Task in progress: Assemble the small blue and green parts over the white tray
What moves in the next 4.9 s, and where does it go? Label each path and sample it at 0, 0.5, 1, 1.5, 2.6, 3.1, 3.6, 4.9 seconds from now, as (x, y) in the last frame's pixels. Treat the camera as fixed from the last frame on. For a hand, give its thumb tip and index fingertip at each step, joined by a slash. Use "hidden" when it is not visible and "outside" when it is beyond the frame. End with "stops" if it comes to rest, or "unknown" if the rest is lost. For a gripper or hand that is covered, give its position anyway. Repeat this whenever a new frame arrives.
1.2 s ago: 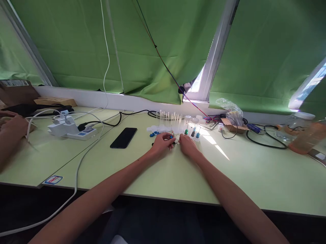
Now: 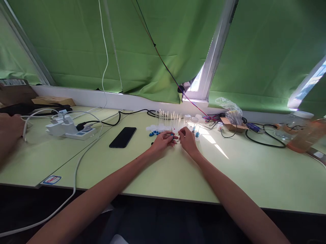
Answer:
right hand: (180, 132)/(179, 134) (178, 130)/(178, 133) (177, 132)/(176, 133) (176, 133)/(176, 134) (175, 134)/(174, 135) (178, 131)/(176, 130) (180, 140)/(176, 139) (177, 141)/(178, 142)

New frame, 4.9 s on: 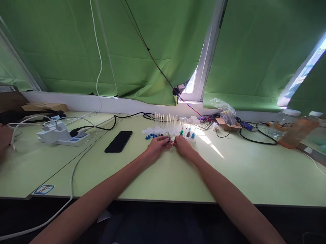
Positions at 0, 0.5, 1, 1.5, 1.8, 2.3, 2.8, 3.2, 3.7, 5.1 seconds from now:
right hand: (174, 143)/(175, 144) (176, 143)/(175, 143) (176, 141)/(176, 141) (175, 133)/(171, 131) (176, 131)/(174, 131) (173, 132)/(172, 133) (173, 133)/(171, 134) (173, 133)/(171, 134) (173, 133)/(171, 135) (170, 133)/(172, 137)

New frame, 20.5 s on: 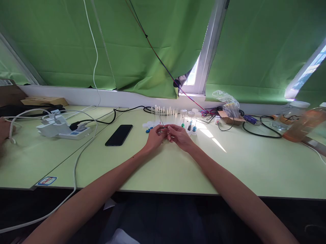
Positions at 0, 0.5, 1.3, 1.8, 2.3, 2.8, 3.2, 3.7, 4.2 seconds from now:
thin metal hand tool: hidden hidden hidden (173, 134) (173, 136) (174, 136) (174, 136) (174, 139) (173, 141)
right hand: (169, 127)/(165, 128) (167, 128)/(167, 128) (170, 124)/(172, 131) (174, 121)/(174, 130) (175, 121)/(175, 131) (174, 121)/(174, 131) (173, 122)/(175, 132) (171, 128)/(176, 136) (174, 135)/(176, 139)

